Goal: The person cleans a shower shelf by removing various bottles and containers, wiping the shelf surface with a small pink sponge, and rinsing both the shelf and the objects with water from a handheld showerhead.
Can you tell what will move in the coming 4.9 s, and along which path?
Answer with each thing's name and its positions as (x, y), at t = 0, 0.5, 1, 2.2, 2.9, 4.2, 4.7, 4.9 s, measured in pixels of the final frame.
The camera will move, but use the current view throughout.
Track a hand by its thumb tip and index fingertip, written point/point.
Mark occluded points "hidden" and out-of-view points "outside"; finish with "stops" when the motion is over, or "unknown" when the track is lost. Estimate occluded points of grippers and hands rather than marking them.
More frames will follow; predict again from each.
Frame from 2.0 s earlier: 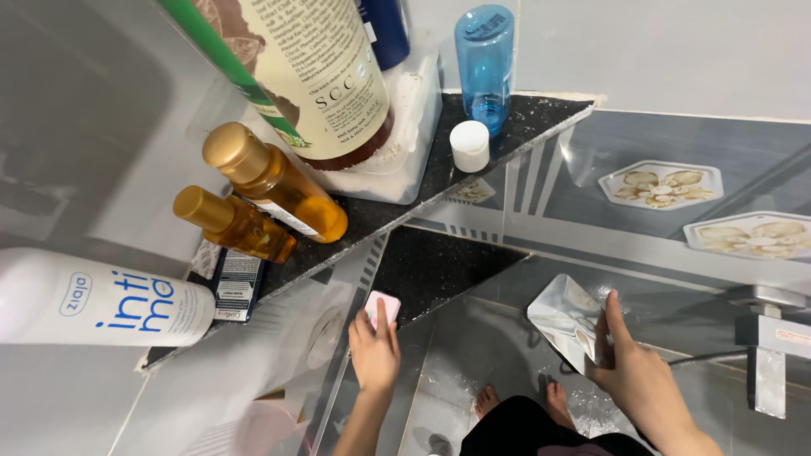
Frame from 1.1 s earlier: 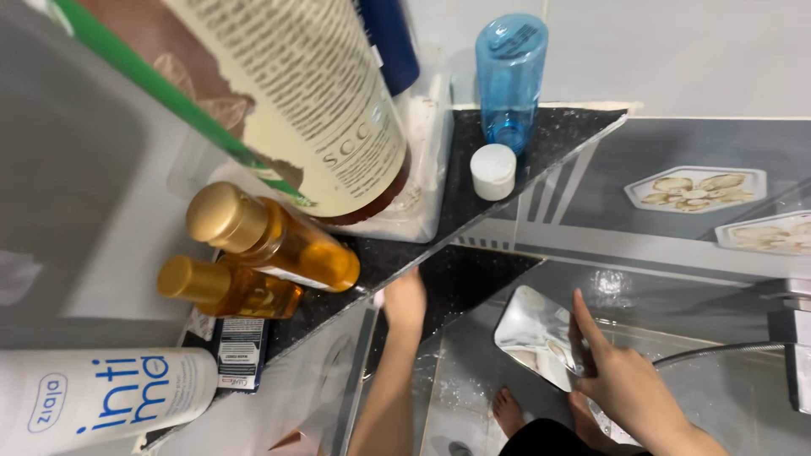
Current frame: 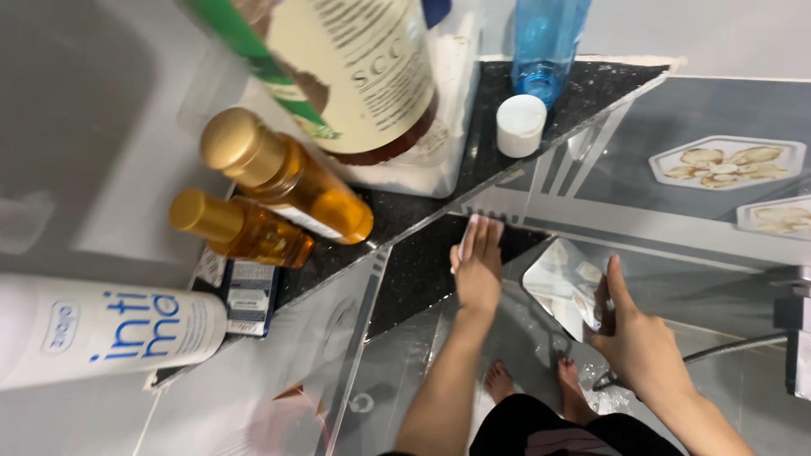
pink sponge: (482, 234) (509, 245) (474, 261) (483, 235) (429, 238) (398, 261) (413, 234) (455, 226)
chrome handheld showerhead: (566, 290) (604, 282) (610, 288) (581, 273) (606, 272) (545, 290) (597, 281) (581, 290)
left hand: (483, 257)/(482, 226) (499, 270)/(507, 254) (465, 279)/(484, 269) (490, 234)/(446, 212) (467, 236)/(410, 221) (420, 278)/(406, 259) (425, 253)/(422, 227) (459, 250)/(458, 225)
right hand: (591, 338)/(619, 260) (612, 332)/(659, 254) (628, 342)/(672, 263) (597, 325)/(640, 242) (619, 328)/(670, 246) (572, 344)/(601, 259) (609, 332)/(658, 256) (599, 344)/(643, 262)

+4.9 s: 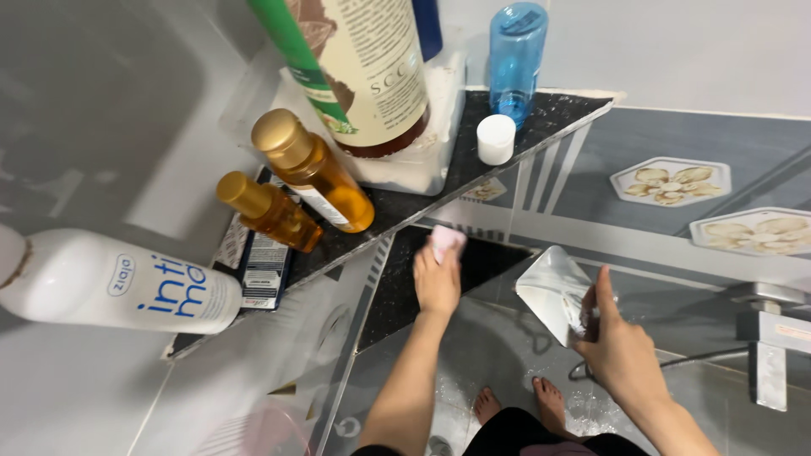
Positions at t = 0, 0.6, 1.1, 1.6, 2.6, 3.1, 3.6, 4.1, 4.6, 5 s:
pink sponge: (446, 242) (425, 246) (455, 276) (451, 280) (458, 246) (445, 254) (427, 263) (417, 274) stops
chrome handheld showerhead: (558, 295) (565, 298) (554, 290) (564, 280) (552, 285) (560, 296) (522, 287) (531, 289) (576, 288) (753, 350)
left hand: (450, 265)/(449, 241) (439, 265)/(437, 248) (459, 296)/(465, 279) (453, 298)/(462, 281) (455, 267)/(452, 246) (447, 269)/(448, 250) (439, 285)/(439, 258) (570, 370)/(570, 362) (611, 356)/(610, 373) (726, 419)/(690, 427)
right hand: (576, 345)/(610, 268) (584, 348)/(617, 271) (574, 335)/(603, 260) (581, 328)/(613, 255) (570, 335)/(600, 256) (580, 343)/(612, 267) (546, 337)/(572, 257) (550, 343)/(594, 261) (718, 338)/(729, 325) outside

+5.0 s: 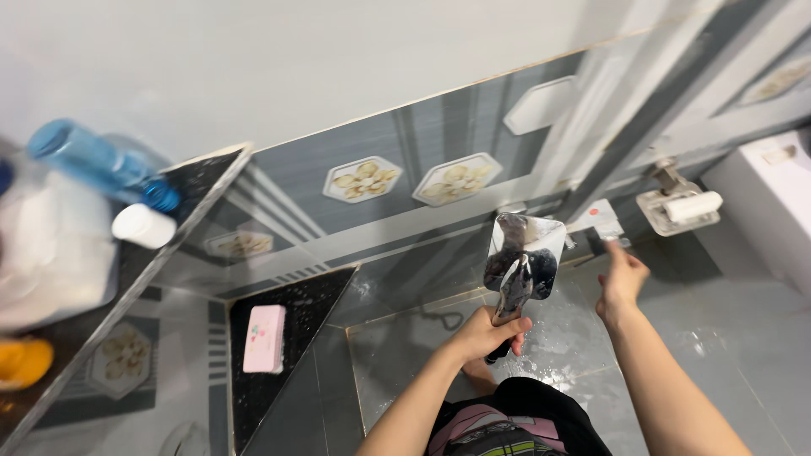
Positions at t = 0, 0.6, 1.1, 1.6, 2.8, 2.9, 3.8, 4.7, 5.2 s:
pink sponge: (265, 338) (265, 338) (265, 338) (265, 338) (299, 330) (296, 328) (504, 259) (547, 230) (547, 230)
chrome handheld showerhead: (523, 258) (565, 253) (491, 269) (293, 341) (285, 299) (289, 295) (423, 254) (532, 217) (511, 219)
left hand: (530, 320)/(518, 340) (561, 313)/(543, 334) (514, 325)/(510, 341) (356, 334)/(373, 330) (283, 321)/(275, 311) (267, 326)/(280, 309) (491, 278)/(485, 239) (524, 236)/(535, 216) (510, 253)/(514, 233)
right hand: (609, 246)/(624, 256) (591, 248)/(618, 246) (508, 274)/(512, 261) (366, 337)/(357, 323) (369, 352)/(374, 338) (372, 349)/(380, 335) (491, 324)/(486, 291) (576, 300)/(584, 274) (546, 309)/(553, 295)

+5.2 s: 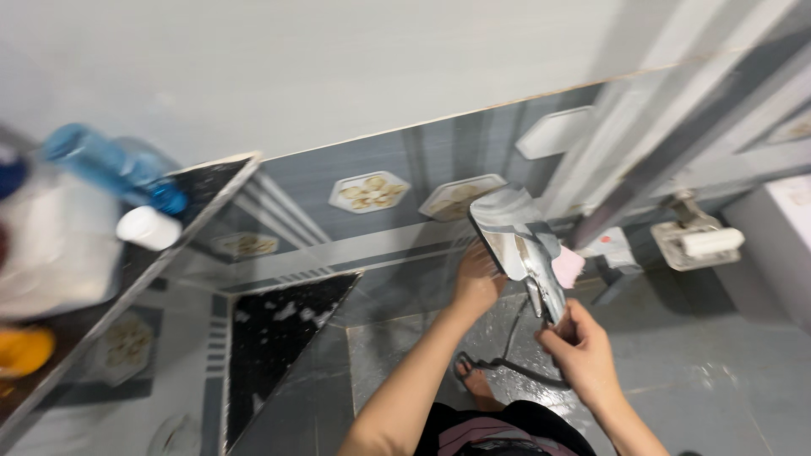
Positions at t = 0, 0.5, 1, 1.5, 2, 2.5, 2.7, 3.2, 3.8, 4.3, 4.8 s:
chrome handheld showerhead: (513, 237) (358, 264) (271, 332) (251, 443) (260, 441) (273, 385) (281, 391) (250, 401) (249, 398) (274, 421) (335, 377)
left hand: (510, 271)/(515, 252) (317, 295)/(318, 275) (255, 363)/(247, 339) (184, 421)/(194, 381) (219, 399)/(229, 368) (276, 398)/(282, 390) (282, 402)/(290, 394) (252, 414)/(259, 404) (186, 438)/(224, 377) (212, 402)/(223, 363) (233, 386)/(241, 357)
right hand: (541, 333)/(550, 320) (401, 361)/(403, 345) (343, 391)/(344, 375) (332, 423)/(304, 405) (340, 414)/(320, 395) (358, 386)/(347, 371) (302, 357)/(296, 366) (255, 363)/(246, 374) (323, 417)/(312, 383) (351, 415)/(332, 390) (393, 382)/(385, 363)

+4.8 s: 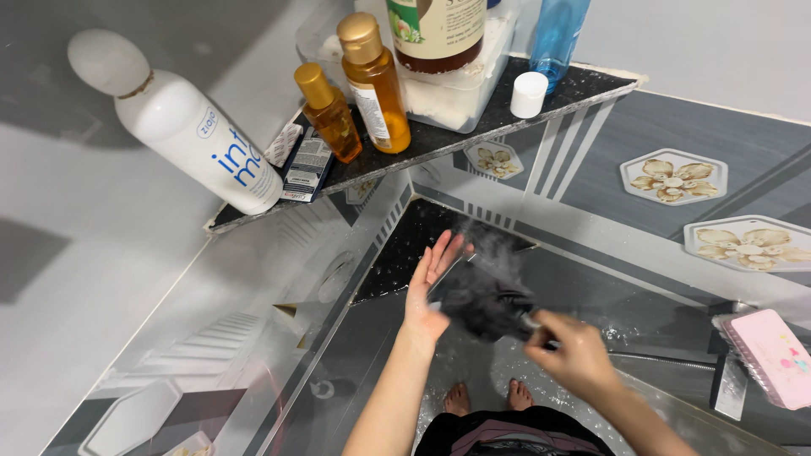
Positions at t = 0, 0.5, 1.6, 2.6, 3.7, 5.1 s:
chrome handheld showerhead: (484, 301) (491, 284) (419, 307) (427, 255) (444, 251) (452, 269)
white Ziaja intima bottle: (184, 128) (184, 128) (184, 128) (228, 264) (397, 261) (416, 250)
left hand: (426, 249)/(449, 231) (433, 247)/(458, 233) (392, 267)/(405, 263) (286, 285)/(185, 262) (392, 259)/(392, 240) (425, 253)/(419, 240)
right hand: (534, 341)/(535, 322) (537, 334)/(545, 316) (481, 342)/(476, 314) (477, 309)/(475, 272) (477, 304)/(487, 295) (501, 326)/(496, 307)

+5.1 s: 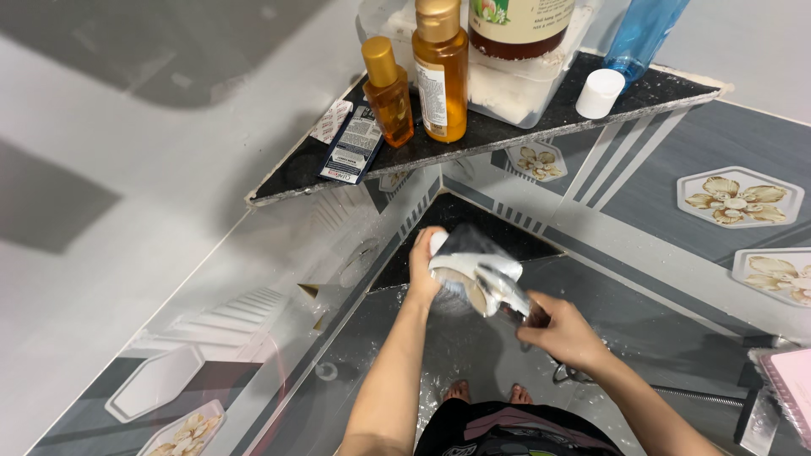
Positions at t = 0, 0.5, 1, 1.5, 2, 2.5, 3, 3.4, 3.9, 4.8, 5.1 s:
chrome handheld showerhead: (475, 270) (500, 245) (493, 249) (495, 245) (497, 259) (523, 282) (509, 311) (510, 307) (511, 286) stops
white Ziaja intima bottle: (438, 246) (432, 250) (416, 231) stops
small amber bottle with gold cap: (389, 92) (389, 92) (389, 92) (389, 92) (352, 199) (466, 301) (450, 294) (436, 287) (416, 278) (402, 258) (402, 258)
left hand: (446, 250)/(442, 236) (446, 265)/(423, 232) (424, 249)/(399, 225) (395, 171)/(381, 155) (394, 211)/(366, 192) (475, 307)/(471, 283) (473, 285)/(479, 278) (482, 317)/(485, 302) (428, 279)/(417, 265) (390, 256)/(386, 251) (381, 257)/(380, 255)
right hand: (521, 333)/(516, 313) (520, 321)/(514, 298) (518, 323)/(520, 310) (520, 320)/(525, 311) (524, 333)/(534, 327) (555, 357)/(557, 347) (558, 371)/(552, 353) (554, 370)/(554, 359) (552, 352)/(553, 339) (551, 356)/(553, 346) (550, 355)/(554, 347)

